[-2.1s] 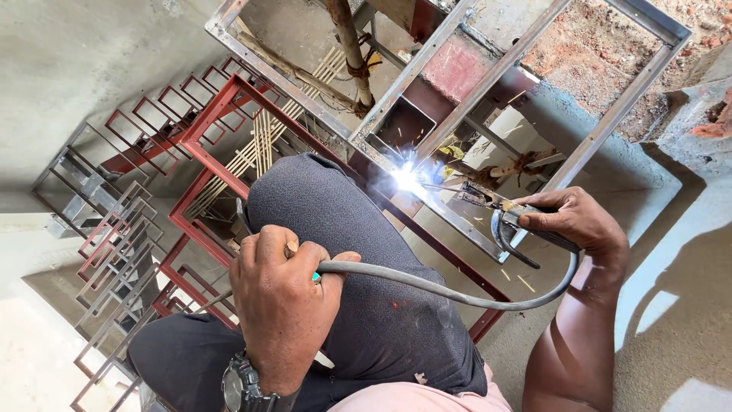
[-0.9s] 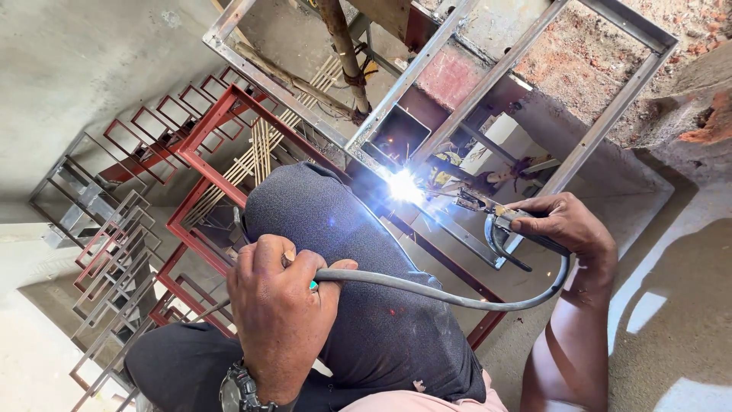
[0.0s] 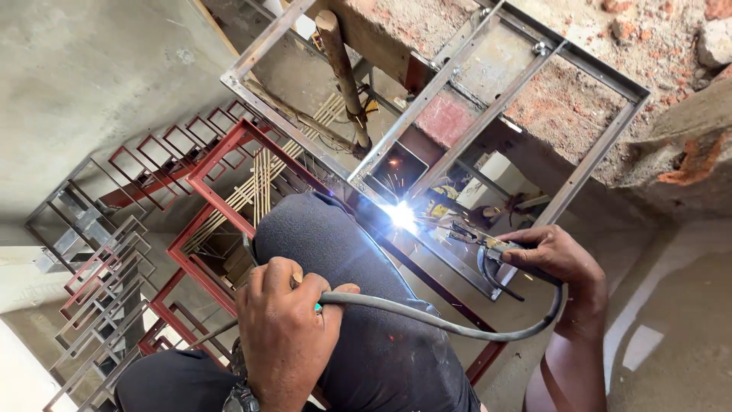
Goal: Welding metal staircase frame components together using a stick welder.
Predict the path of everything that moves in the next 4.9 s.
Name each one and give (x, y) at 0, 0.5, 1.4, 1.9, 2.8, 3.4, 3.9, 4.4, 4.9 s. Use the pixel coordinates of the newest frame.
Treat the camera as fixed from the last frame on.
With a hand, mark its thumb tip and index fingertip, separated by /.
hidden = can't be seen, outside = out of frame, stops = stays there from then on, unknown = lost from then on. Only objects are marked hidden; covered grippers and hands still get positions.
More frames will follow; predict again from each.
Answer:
welding electrode holder: (496, 248) (494, 252) (454, 221) (430, 220) stops
grey welding cable: (426, 318) (420, 325) (399, 328) stops
right hand: (506, 256)/(495, 244) (502, 262)/(494, 248) (464, 223)/(458, 218) (437, 222)/(434, 218) (438, 220)/(433, 221) (434, 223)/(432, 217) (433, 224)/(432, 215) (428, 225)/(430, 216) (426, 229)/(428, 218)

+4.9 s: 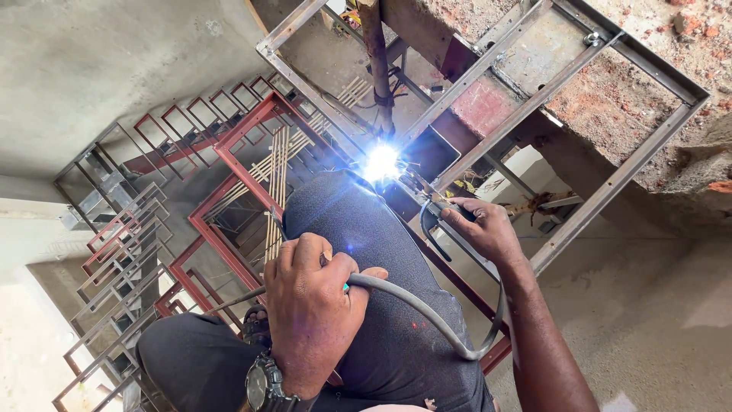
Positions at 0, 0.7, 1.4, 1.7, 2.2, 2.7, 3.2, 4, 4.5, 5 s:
welding electrode holder: (446, 207) (439, 206) (440, 205) (438, 204) (440, 202) (439, 200) (485, 183) (511, 185) (511, 191) (498, 157)
grey welding cable: (421, 308) (422, 305) (422, 305) (422, 306) (420, 309) (420, 309) (419, 318) (423, 317) (430, 316) (451, 322)
right hand: (445, 213)/(447, 203) (441, 212)/(448, 204) (441, 212)/(446, 204) (439, 208)/(446, 202) (440, 204)/(441, 202) (447, 201)/(447, 210) (497, 183)/(480, 188) (527, 187)/(497, 179) (523, 188)/(494, 182) (509, 178)/(512, 142)

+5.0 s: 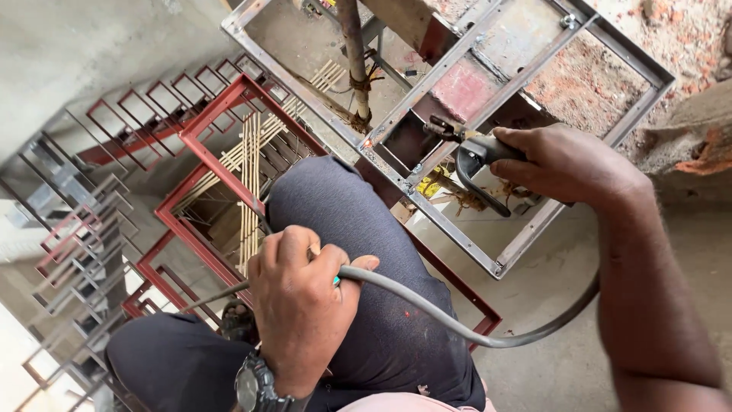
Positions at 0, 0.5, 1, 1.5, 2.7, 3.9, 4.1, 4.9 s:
welding electrode holder: (480, 147) (467, 161) (469, 162) (468, 161) (468, 143) (469, 160) (469, 159) (488, 168)
right hand: (491, 167)/(494, 132) (480, 180)/(484, 151) (483, 181)/(483, 153) (486, 182)/(488, 166) (484, 166)/(490, 143) (483, 180)/(484, 154) (485, 178)/(486, 152) (500, 176)/(496, 166)

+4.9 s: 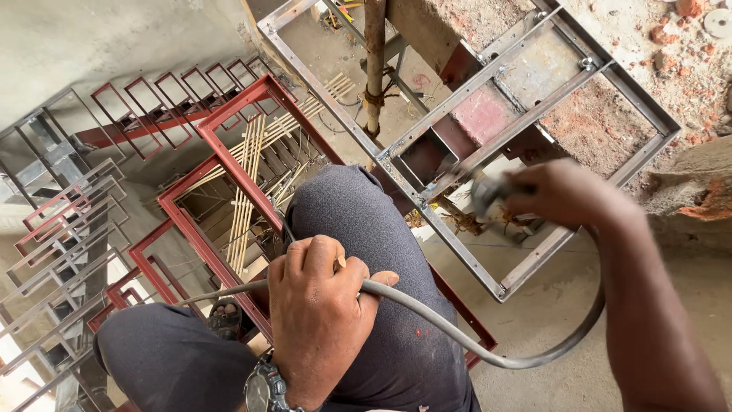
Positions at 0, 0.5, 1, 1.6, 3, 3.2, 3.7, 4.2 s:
welding electrode holder: (494, 191) (507, 181) (501, 163) (484, 181) (486, 185) (485, 185) (484, 172) (487, 180)
right hand: (506, 200)/(502, 190) (514, 191)/(512, 183) (514, 189)/(519, 168) (501, 202)/(507, 192) (505, 206)/(503, 189) (502, 209)/(505, 191) (497, 198)/(501, 182) (503, 203)/(510, 178)

